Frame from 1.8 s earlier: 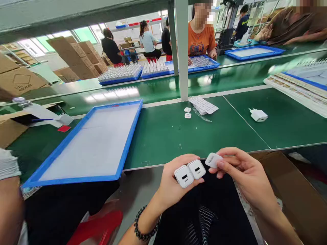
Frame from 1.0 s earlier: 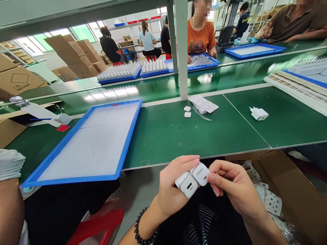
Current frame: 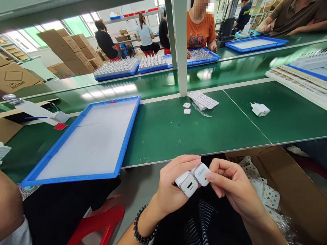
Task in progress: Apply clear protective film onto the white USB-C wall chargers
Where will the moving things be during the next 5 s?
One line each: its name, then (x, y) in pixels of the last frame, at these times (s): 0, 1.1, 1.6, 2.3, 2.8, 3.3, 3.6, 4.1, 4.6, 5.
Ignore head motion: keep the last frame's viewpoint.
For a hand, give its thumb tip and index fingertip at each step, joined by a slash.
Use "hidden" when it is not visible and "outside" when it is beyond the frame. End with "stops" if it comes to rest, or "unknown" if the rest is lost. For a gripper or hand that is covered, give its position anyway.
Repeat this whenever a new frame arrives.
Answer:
pair of white USB-C chargers: (194, 179) (195, 176) (194, 177) (193, 178) (189, 177) (172, 154) (173, 155) (172, 154) (174, 154) (175, 154)
small square protective film: (202, 174) (203, 171) (203, 172) (201, 174) (197, 171) (177, 150) (178, 150) stops
left hand: (205, 183)/(203, 164) (211, 186)/(204, 163) (211, 187)/(202, 163) (211, 188)/(204, 163) (206, 183)/(201, 162) (180, 156)/(176, 145) (180, 156)/(178, 146) stops
right hand: (205, 173)/(212, 184) (203, 171)/(214, 183) (204, 172)/(213, 184) (197, 180)/(214, 183) (189, 166)/(208, 173) (186, 110)/(188, 109) (186, 113)/(187, 114) (184, 112)/(187, 112) (186, 114)/(186, 112) (185, 112)/(187, 110)

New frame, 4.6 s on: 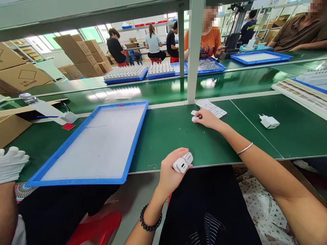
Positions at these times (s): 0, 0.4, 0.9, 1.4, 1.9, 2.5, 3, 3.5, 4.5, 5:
pair of white USB-C chargers: (183, 162) (185, 162) (190, 161) (196, 168) (198, 169) (197, 170) (197, 172) (198, 173) (196, 170) (195, 168)
small square protective film: (188, 159) (189, 158) (195, 159) (202, 161) (204, 162) (203, 163) (203, 165) (204, 166) (202, 164) (201, 165)
small square protective film: (195, 118) (195, 117) (199, 152) (200, 175) (200, 175) (199, 177) (198, 178) (199, 180) (195, 175) (190, 171)
left hand: (192, 165)/(189, 153) (191, 162)/(190, 152) (202, 164)/(198, 151) (203, 167)/(203, 156) (204, 167)/(204, 157) (204, 168)/(204, 158) (203, 170)/(204, 159) (205, 171)/(206, 161) (200, 168)/(202, 159) (208, 173)/(202, 157)
right hand: (194, 121)/(195, 119) (194, 119)/(196, 117) (202, 153)/(205, 151) (205, 174)/(207, 184) (206, 174)/(209, 187) (203, 176)/(208, 189) (203, 177)/(209, 190) (202, 177)/(213, 193) (199, 172)/(209, 187) (207, 171)/(207, 178)

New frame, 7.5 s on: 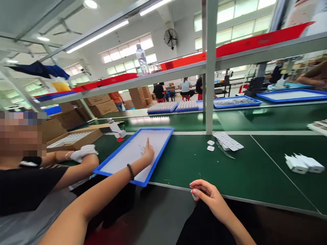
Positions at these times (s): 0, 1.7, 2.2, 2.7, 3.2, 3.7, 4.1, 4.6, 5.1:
pair of white USB-C chargers: (304, 164) (304, 164) (304, 164) (304, 164) (288, 153) (278, 159) (212, 179) (202, 181) (204, 198)
strip of protective films: hidden (210, 147) (202, 152) (201, 164) (202, 168) (202, 166) (206, 167) (200, 167) (200, 176)
right hand: (192, 187)/(189, 186) (206, 144)/(208, 142) (199, 151)/(202, 151) (200, 163)/(204, 164) (263, 149)/(269, 148) (268, 162)/(280, 152) (207, 184)/(209, 161) (209, 186)/(202, 176) (204, 176)/(201, 182)

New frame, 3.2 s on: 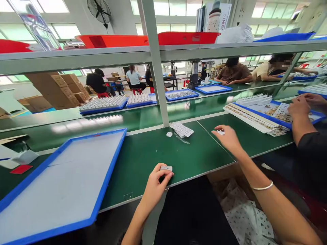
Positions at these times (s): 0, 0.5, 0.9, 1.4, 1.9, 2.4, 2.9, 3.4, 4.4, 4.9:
pair of white USB-C chargers: (220, 133) (216, 138) (178, 175) (170, 183) (175, 199) (171, 191) (173, 191) (172, 189) (169, 191) (172, 197)
strip of protective films: (167, 168) (166, 167) (170, 166) (164, 169) (166, 180) (168, 175) (167, 173) (168, 173) (160, 177) (164, 182)
small square protective film: hidden hidden hidden hidden hidden hidden hidden hidden (184, 172) (177, 189)
left hand: (172, 172)/(174, 177) (172, 173)/(174, 169) (176, 180)/(176, 166) (177, 186)/(173, 173) (180, 202)/(180, 186) (178, 197)/(175, 179) (180, 197)/(176, 179) (178, 193)/(175, 178) (168, 188)/(166, 175) (168, 192)/(168, 179)
right hand: (208, 134)/(210, 132) (211, 143)/(216, 133) (174, 183)/(172, 159) (176, 186)/(167, 178) (169, 178)/(168, 185) (175, 172)/(177, 178) (174, 170)/(175, 176) (178, 169)/(176, 170) (184, 173)/(184, 165) (178, 187)/(185, 195)

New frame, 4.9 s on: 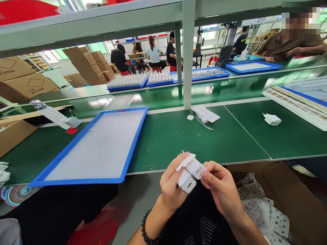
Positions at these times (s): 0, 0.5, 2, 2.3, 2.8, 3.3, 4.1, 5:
pair of white USB-C chargers: (190, 176) (191, 176) (192, 180) (190, 176) (193, 175) (197, 176) (194, 170) (194, 169)
strip of protective films: (185, 161) (187, 161) (189, 164) (188, 162) (193, 160) (193, 161) (189, 156) (189, 156)
small square protective film: (200, 171) (200, 172) (200, 177) (197, 175) (201, 174) (204, 173) (199, 164) (198, 163)
small square protective film: hidden hidden hidden hidden hidden (210, 150) (194, 176) (192, 173)
left hand: (189, 171)/(191, 160) (191, 172)/(192, 160) (204, 188)/(201, 171) (202, 188)/(198, 170) (208, 189)/(202, 168) (199, 177)/(203, 165) (196, 169)/(197, 158) (192, 168)/(196, 159)
right hand: (201, 170)/(207, 179) (201, 171)/(208, 181) (190, 160)/(198, 163) (199, 158)/(199, 163) (201, 155)/(199, 159) (210, 153)/(215, 146) (198, 174)/(203, 183) (195, 172)/(202, 182)

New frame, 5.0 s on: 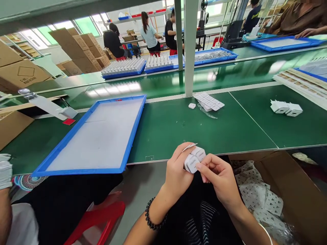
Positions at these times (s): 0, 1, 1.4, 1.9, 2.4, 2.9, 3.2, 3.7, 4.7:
pair of white USB-C chargers: (195, 159) (196, 160) (197, 161) (196, 160) (196, 161) (196, 161) (196, 161) (198, 166) (194, 168)
strip of protective films: (190, 146) (192, 147) (192, 147) (193, 147) (193, 148) (193, 148) (194, 148) (195, 151) (192, 153)
small square protective film: (199, 154) (202, 155) (203, 156) (202, 156) (202, 157) (202, 157) (202, 157) (207, 164) (201, 164)
small square protective film: (193, 164) (194, 164) (193, 165) (192, 165) (192, 165) (192, 165) (192, 166) (192, 168) (188, 171)
left hand: (192, 158)/(198, 149) (197, 161)/(201, 152) (197, 163)/(201, 152) (198, 162)/(202, 151) (198, 162)/(201, 152) (198, 162)/(201, 152) (198, 162)/(202, 151) (203, 164)/(205, 154) (201, 166)/(204, 157)
right hand: (196, 163)/(203, 173) (198, 166)/(204, 177) (198, 168)/(203, 179) (198, 168)/(203, 180) (196, 168)/(202, 181) (196, 168)/(202, 181) (197, 168)/(203, 182) (196, 160)/(201, 149) (203, 161)/(194, 150)

